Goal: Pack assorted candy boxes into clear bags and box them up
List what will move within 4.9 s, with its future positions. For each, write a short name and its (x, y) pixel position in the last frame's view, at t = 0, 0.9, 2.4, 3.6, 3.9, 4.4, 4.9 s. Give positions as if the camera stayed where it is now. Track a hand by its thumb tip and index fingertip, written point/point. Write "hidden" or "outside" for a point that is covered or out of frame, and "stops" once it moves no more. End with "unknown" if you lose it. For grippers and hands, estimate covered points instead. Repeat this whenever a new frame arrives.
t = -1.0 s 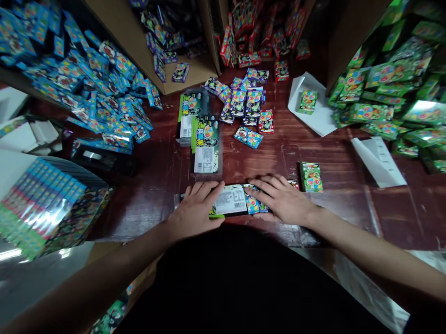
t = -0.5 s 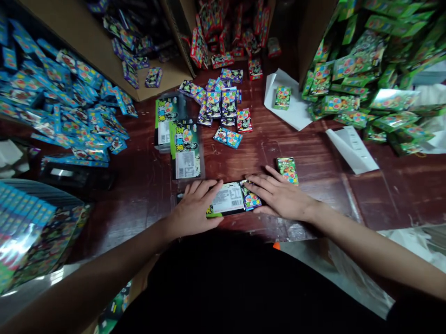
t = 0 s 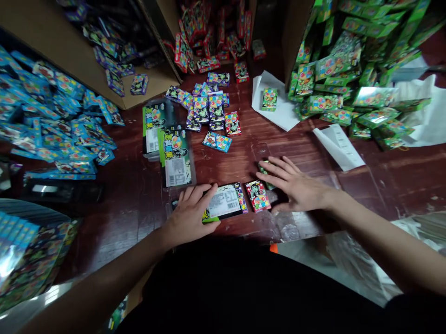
clear bag with green printed card: (212, 203) (216, 201) (221, 194) (233, 205) (231, 206) (227, 212) (229, 209)
red candy box: (258, 196) (251, 195) (253, 185) hidden hidden hidden hidden
green candy box: (268, 173) (267, 193) (264, 194) hidden hidden hidden hidden
left hand: (215, 218)/(219, 186) (220, 216)/(225, 184) (223, 210)/(232, 179) (225, 177)/(228, 174) (227, 175)/(225, 165) (229, 177)/(229, 178) (226, 182)/(226, 183)
right hand: (271, 210)/(258, 174) (261, 210)/(246, 191) (270, 209)/(255, 185) (255, 186)/(260, 175) (251, 187)/(247, 178) (243, 179)/(246, 183) (256, 184)/(251, 178)

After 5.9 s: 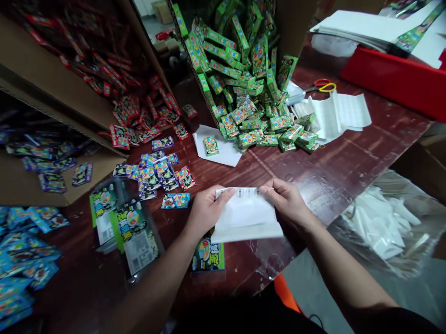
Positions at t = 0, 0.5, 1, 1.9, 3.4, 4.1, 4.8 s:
clear bag with green printed card: (208, 250) (208, 250) (208, 250) (208, 250) (185, 308) (197, 283) (207, 296)
white sticker sheet: (247, 214) (251, 213) (256, 202) (255, 202) (242, 211) stops
left hand: (232, 192)/(229, 201) (236, 188)/(233, 197) (261, 209)/(263, 198) (263, 210)/(264, 200) (177, 271)/(179, 251) (185, 275)/(173, 245) (191, 274)/(186, 255)
right hand: (260, 192)/(262, 194) (267, 190)/(268, 197) (272, 188)/(272, 188) (269, 184)/(268, 159) (191, 264)/(172, 228) (207, 252)/(223, 210) (215, 256)/(224, 213)

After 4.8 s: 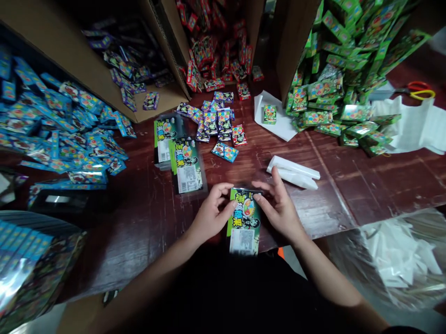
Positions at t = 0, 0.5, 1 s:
left hand: (236, 202)/(233, 188) (234, 191)/(234, 185) (238, 192)/(238, 194)
right hand: (258, 197)/(276, 167) (259, 200)/(280, 169) (255, 191)/(272, 157)

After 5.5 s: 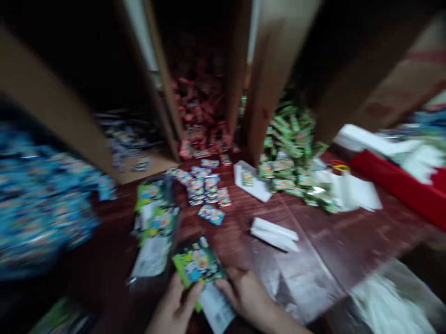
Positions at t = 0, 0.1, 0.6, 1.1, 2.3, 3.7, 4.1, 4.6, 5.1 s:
clear bag with green printed card: (206, 283) (206, 290) (208, 272) (208, 272) (208, 272) (208, 272) (208, 272) (208, 272) (212, 280)
blue candy box: hidden hidden (88, 196) (104, 189) (264, 268) (262, 261) stops
purple candy box: hidden hidden hidden (204, 211) (272, 274) (268, 264) stops
red candy box: hidden hidden hidden hidden hidden (258, 180) (309, 263) (299, 275) (297, 273)
green candy box: (247, 178) (247, 178) (247, 178) (247, 178) (247, 178) (316, 237) (314, 266) (330, 273) (314, 277)
right hand: (217, 286)/(218, 282) (218, 269)/(217, 260) (189, 211)/(176, 189) (203, 227)/(203, 193) (278, 286)/(276, 246) (328, 222)/(311, 217) (315, 276)/(311, 240) (330, 291)/(324, 261) (318, 318)/(308, 258)

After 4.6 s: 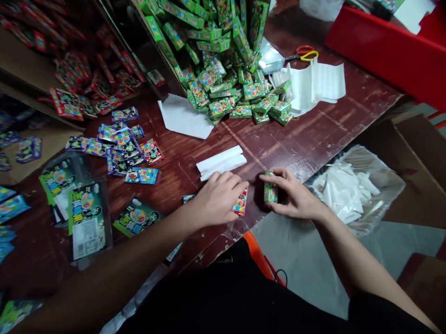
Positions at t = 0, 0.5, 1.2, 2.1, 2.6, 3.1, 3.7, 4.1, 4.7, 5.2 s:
clear bag with green printed card: (143, 223) (154, 235) (151, 257) (166, 243) (167, 243) (169, 239) (173, 236) (165, 235) (159, 232) (170, 239)
blue candy box: (188, 199) (188, 199) (184, 214) hidden hidden hidden hidden hidden hidden hidden
purple candy box: (207, 203) (207, 203) (205, 209) (192, 226) (186, 233) hidden hidden hidden hidden hidden
red candy box: (240, 200) (236, 200) hidden hidden (196, 230) (196, 225) hidden hidden hidden hidden
green candy box: (270, 188) (253, 198) (234, 201) hidden hidden (211, 224) (204, 224) (195, 218) (181, 215) hidden
left hand: (239, 212)/(249, 187) (166, 246)/(184, 202) (156, 278)/(149, 240) (169, 264)/(161, 227) (167, 261)/(163, 225) (173, 256)/(165, 221) (177, 254)/(175, 217) (169, 253)/(162, 217) (167, 245)/(153, 212) (158, 224)/(150, 199)
right hand: (267, 204)/(262, 180) (254, 228)/(245, 184) (195, 226)/(186, 205) (202, 244)/(186, 218) (205, 253)/(183, 214) (205, 240)/(193, 217) (214, 237)/(195, 212) (208, 237)/(191, 206) (193, 233)/(170, 204) (177, 211)/(177, 199)

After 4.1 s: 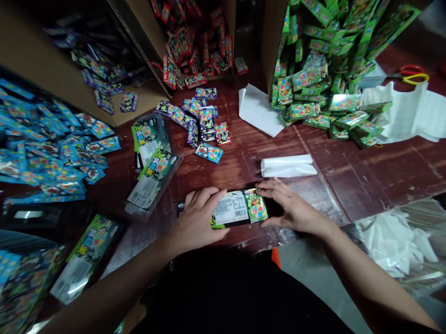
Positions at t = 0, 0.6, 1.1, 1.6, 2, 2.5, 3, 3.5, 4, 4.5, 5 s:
clear bag with green printed card: (219, 209) (217, 204) (231, 215) (225, 214) stops
white sticker sheet: (289, 166) (289, 166) (289, 166) (289, 166) (289, 166) (282, 167) (280, 169) (275, 169) (275, 166) (271, 163) (258, 162)
green candy box: (256, 205) (249, 198) hidden hidden hidden hidden hidden hidden hidden hidden hidden
left hand: (223, 226)/(227, 193) (224, 219)/(225, 186) (228, 198)/(223, 173) (218, 182)/(220, 176) (222, 181)/(224, 182) (223, 178)/(225, 178) (272, 154)/(273, 142) (268, 152)/(267, 145) (283, 154)/(279, 142) (279, 152)/(274, 135) (252, 155)/(247, 139)
right hand: (266, 227)/(259, 193) (259, 219)/(248, 185) (249, 193)/(247, 182) (246, 191)/(243, 183) (238, 182)/(241, 185) (271, 170)/(265, 159) (288, 157)/(284, 142) (295, 158)/(294, 141) (298, 143)/(300, 130) (289, 143)/(278, 135) (265, 152)/(262, 153)

